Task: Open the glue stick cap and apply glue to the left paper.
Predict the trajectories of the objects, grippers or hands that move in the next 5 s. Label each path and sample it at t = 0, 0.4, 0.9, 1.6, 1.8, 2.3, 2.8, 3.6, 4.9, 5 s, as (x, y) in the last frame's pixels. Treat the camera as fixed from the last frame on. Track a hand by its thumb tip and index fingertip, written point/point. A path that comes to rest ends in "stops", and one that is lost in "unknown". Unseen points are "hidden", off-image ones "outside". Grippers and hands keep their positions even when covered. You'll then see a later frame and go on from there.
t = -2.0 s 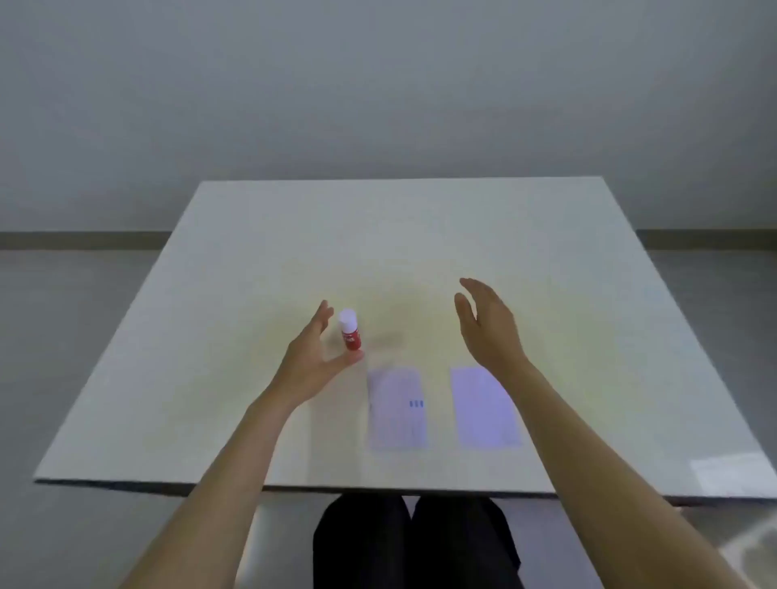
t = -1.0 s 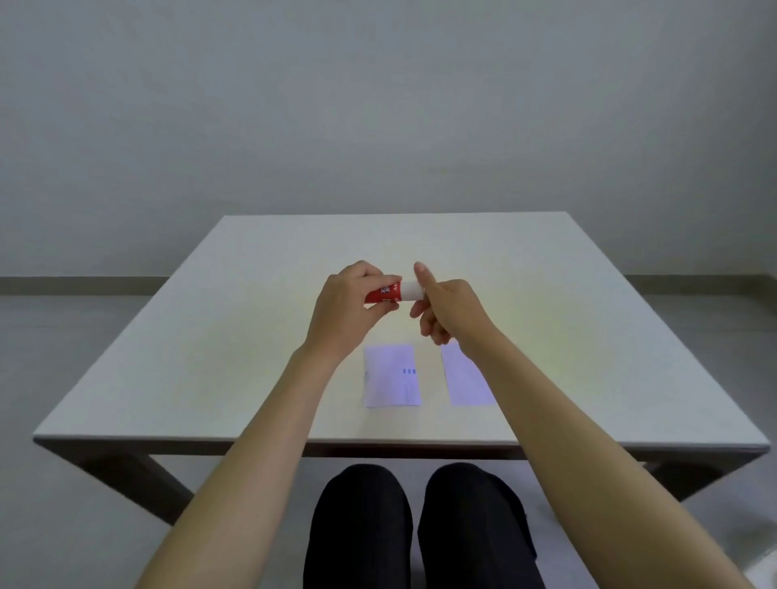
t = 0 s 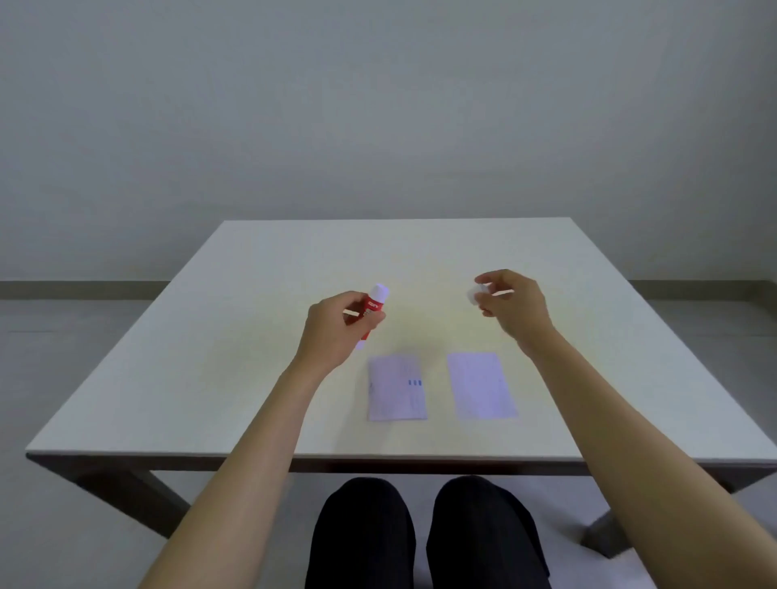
red and white glue stick: (371, 313) (374, 314) (395, 298) (410, 310) (399, 309) (399, 301) (405, 308) (423, 342) (416, 370) (406, 397)
white glue stick cap: (478, 294) (512, 321) stops
left hand: (378, 312)/(378, 309) (378, 309)/(378, 302) (394, 293)/(389, 296) (412, 303)/(402, 307) (403, 303)/(393, 306) (403, 299)/(396, 298) (408, 306)/(404, 302) (386, 404)/(382, 348) (387, 410)/(382, 350) (387, 411)/(381, 349)
right hand: (479, 294)/(477, 284) (515, 323)/(515, 317) (421, 320)/(421, 295) (439, 311)/(429, 343) (433, 312)/(426, 331) (435, 304)/(423, 313) (437, 306)/(429, 332) (419, 344)/(416, 347) (405, 372)/(403, 366) (397, 401)/(391, 397)

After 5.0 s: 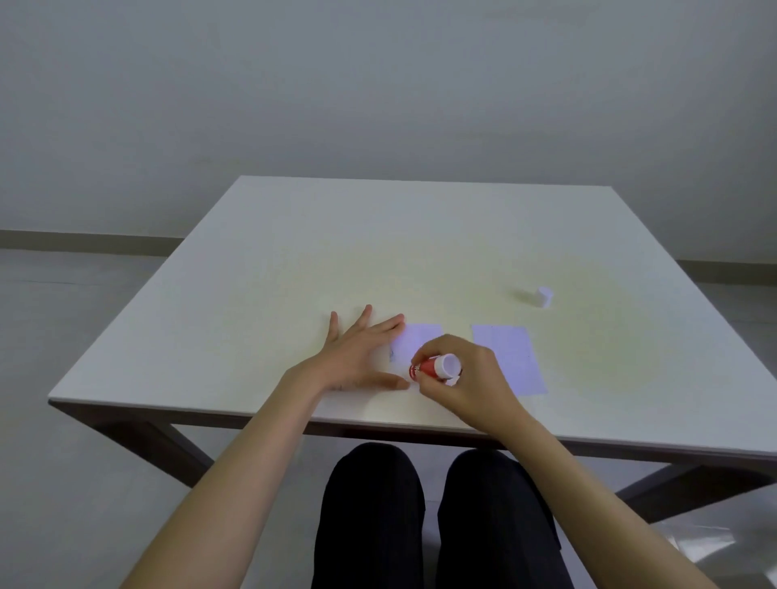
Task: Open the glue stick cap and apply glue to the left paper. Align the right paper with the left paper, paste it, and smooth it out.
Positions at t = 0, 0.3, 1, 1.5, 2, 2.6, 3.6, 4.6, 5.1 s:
red and white glue stick: (431, 368) (458, 346) (446, 341) (451, 342) (482, 321) (447, 311) (353, 261) (354, 267) (354, 267)
left hand: (409, 380)/(403, 316) (408, 383)/(403, 317) (408, 382)/(404, 317) (407, 381)/(403, 317) (408, 350)/(400, 299) (450, 313)/(453, 308) (358, 249)/(358, 278) (356, 276)/(310, 243) (311, 290)/(301, 273)
right hand: (421, 371)/(416, 367) (443, 345)/(441, 341) (435, 346)/(432, 348) (443, 347)/(439, 350) (495, 312)/(484, 321) (468, 317)/(452, 319) (454, 342)/(445, 327) (447, 361)/(439, 355) (379, 441)/(416, 430)

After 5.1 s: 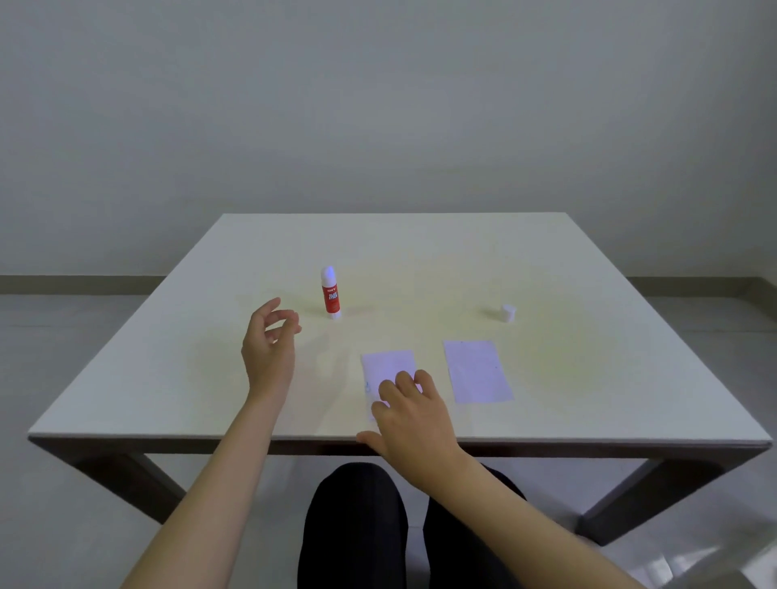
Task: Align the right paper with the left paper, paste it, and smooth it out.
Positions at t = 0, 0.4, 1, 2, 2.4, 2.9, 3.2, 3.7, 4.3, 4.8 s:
paper slip with printed text: (390, 374) (387, 378) (453, 321) (479, 365) (478, 367) (478, 370) (453, 365) (426, 363) stops
left hand: (290, 315)/(281, 300) (314, 323)/(317, 322) (429, 331)/(431, 330) (452, 374)/(453, 375) (453, 375)/(456, 377) (466, 379)/(464, 344) (443, 385)/(434, 340) (415, 388)/(410, 332) stops
right hand: (358, 455)/(392, 441) (397, 400)/(400, 408) (490, 343)/(485, 347) (503, 389)/(517, 399) (507, 393)/(517, 399) (498, 390)/(495, 364) (469, 379)/(467, 353) (409, 388)/(404, 355) (388, 395)/(397, 347) (419, 387)/(425, 343)

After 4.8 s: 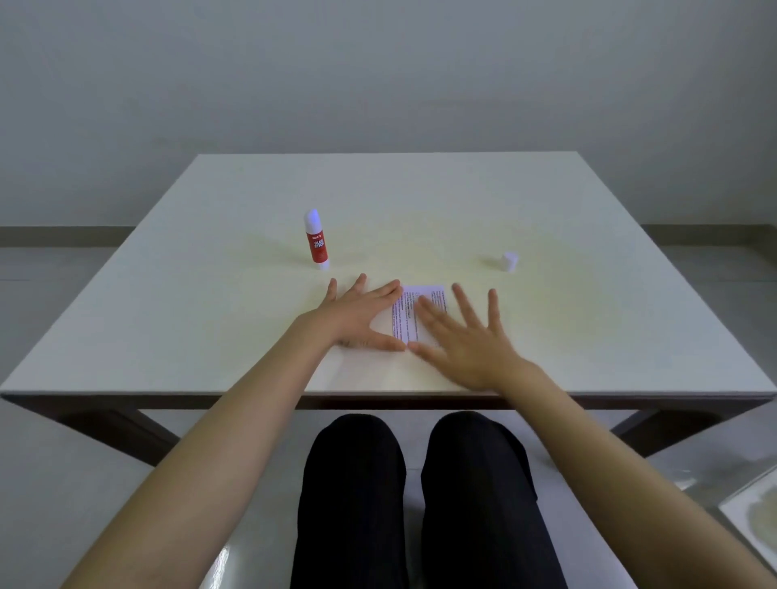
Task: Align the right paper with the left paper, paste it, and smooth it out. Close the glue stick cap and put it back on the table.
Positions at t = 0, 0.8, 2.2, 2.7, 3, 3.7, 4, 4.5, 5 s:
red and white glue stick: (317, 239) (317, 239) (317, 239) (317, 239) (317, 239) (402, 226) (399, 216) (406, 221) (408, 222)
left hand: (408, 344)/(401, 281) (408, 339)/(401, 283) (405, 331)/(397, 281) (372, 294)/(367, 264) (325, 244)/(289, 232) (401, 222)/(409, 214) (398, 215)/(405, 206) (403, 217)/(409, 207) (404, 218)/(408, 209)
right hand: (412, 342)/(419, 295) (397, 361)/(399, 312) (416, 326)/(434, 278) (427, 313)/(440, 271) (446, 300)/(455, 277) (446, 234)/(408, 271) (427, 240)/(419, 248) (443, 231)/(416, 262) (441, 229)/(410, 257)

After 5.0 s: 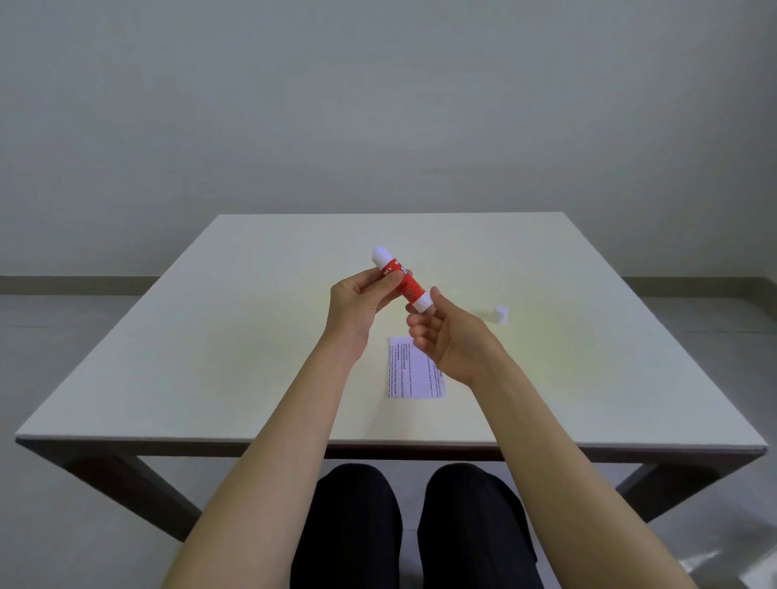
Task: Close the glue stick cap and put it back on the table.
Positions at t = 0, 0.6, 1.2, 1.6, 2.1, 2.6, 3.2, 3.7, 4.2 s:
red and white glue stick: (403, 279) (401, 280) (346, 306) (366, 308) (379, 316) (384, 319) (363, 299) (346, 294) (348, 306)
white glue stick cap: (500, 313) (500, 313) (500, 313) (434, 305) (408, 305) (407, 310) (369, 283) (346, 278) (345, 288)
left hand: (400, 276)/(403, 268) (399, 276)/(405, 272) (354, 314)/(357, 294) (373, 318)/(371, 306) (389, 329)/(387, 310) (392, 327)/(378, 314) (379, 311)/(351, 302) (366, 298)/(338, 297) (372, 314)/(341, 308)
right hand: (433, 285)/(405, 310) (418, 294)/(408, 306) (502, 322)/(499, 299) (436, 311)/(436, 293) (411, 309)/(406, 291) (405, 318)/(405, 303) (404, 296)/(425, 340) (429, 335)/(435, 359) (416, 351)/(424, 371)

